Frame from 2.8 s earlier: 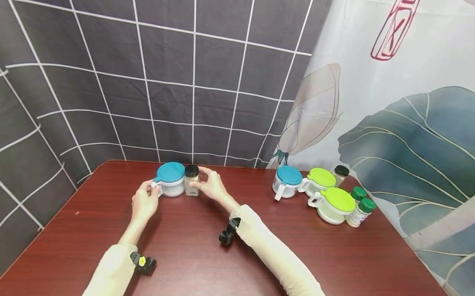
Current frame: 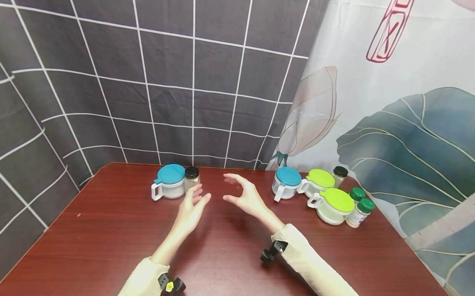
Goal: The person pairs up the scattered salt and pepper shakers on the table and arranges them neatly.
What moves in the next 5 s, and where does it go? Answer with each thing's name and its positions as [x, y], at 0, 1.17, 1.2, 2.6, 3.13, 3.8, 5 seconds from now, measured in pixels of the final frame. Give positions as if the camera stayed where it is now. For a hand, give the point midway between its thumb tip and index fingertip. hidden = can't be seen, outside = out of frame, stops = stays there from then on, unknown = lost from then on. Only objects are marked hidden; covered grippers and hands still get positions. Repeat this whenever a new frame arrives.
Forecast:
left hand: [207, 190] [233, 194] [234, 194] [261, 196] [266, 194] [270, 189] [279, 188]
right hand: [226, 187] [254, 187] [255, 187] [282, 192] [292, 188] [303, 180] [319, 175]

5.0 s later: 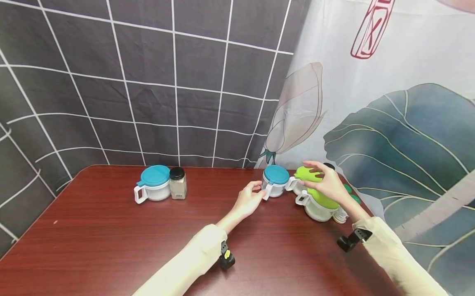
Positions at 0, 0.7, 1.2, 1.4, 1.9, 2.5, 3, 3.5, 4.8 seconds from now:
left hand: [267, 187] [274, 188] [280, 189] [283, 189] [292, 188] [297, 191] [300, 194] [303, 196] [310, 196]
right hand: [306, 173] [315, 175] [322, 176] [327, 177] [338, 179] [344, 184] [349, 188] [357, 192] [358, 201]

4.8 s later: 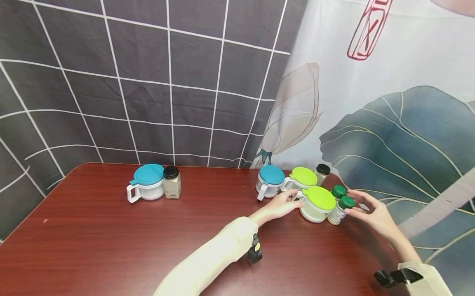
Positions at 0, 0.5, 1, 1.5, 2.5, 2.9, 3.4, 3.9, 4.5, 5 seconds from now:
white seasoning pot with lime-green lid: [318, 204] [318, 204] [318, 206] [317, 207] [311, 208] [308, 208] [307, 209] [307, 208] [305, 209] [303, 207]
spice shaker with green cap: [341, 210] [341, 210] [341, 212] [341, 212] [338, 213] [338, 214] [336, 214] [336, 214] [333, 213] [331, 212]
left hand: [305, 197] [306, 196] [306, 201] [306, 207] [300, 210] [296, 204] [296, 204] [296, 205] [294, 204] [291, 204]
right hand: [353, 202] [353, 204] [349, 205] [348, 207] [345, 208] [345, 208] [343, 210] [342, 209] [340, 208] [336, 207]

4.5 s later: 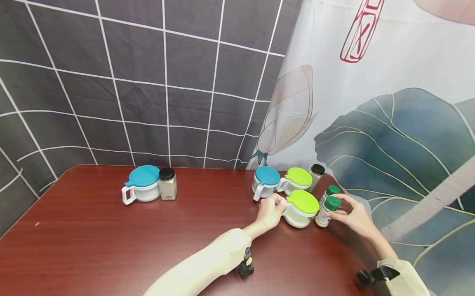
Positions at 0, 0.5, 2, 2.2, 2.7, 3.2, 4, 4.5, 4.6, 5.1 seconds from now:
white seasoning pot with lime-green lid: [301, 209] [299, 206] [277, 205] [274, 204] [265, 202] [257, 201] [245, 201] [237, 200] [235, 200] [229, 198]
spice shaker with green cap: [327, 212] [325, 211] [308, 209] [306, 208] [298, 206] [291, 205] [279, 203] [270, 203] [268, 202] [262, 199]
left hand: [290, 204] [287, 203] [265, 202] [261, 201] [252, 200] [244, 200] [232, 201] [224, 201] [223, 201] [216, 198]
right hand: [334, 207] [331, 206] [313, 203] [310, 202] [303, 202] [295, 200] [284, 198] [273, 198] [272, 197] [265, 195]

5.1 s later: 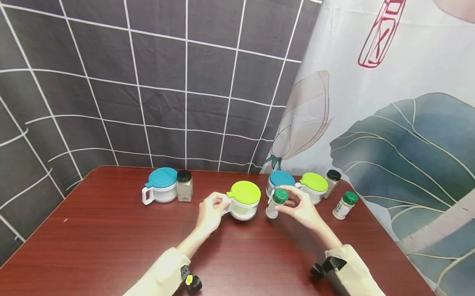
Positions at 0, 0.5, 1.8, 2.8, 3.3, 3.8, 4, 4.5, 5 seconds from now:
white seasoning pot with lime-green lid: [244, 201] [237, 201] [229, 196] [225, 191] stops
spice shaker with green cap: [277, 203] [269, 201] [255, 198] [251, 189] [247, 189] stops
left hand: [231, 201] [224, 202] [216, 197] [212, 194] [213, 192] stops
right hand: [280, 199] [272, 196] [257, 192] [254, 183] [250, 183] [249, 184] stops

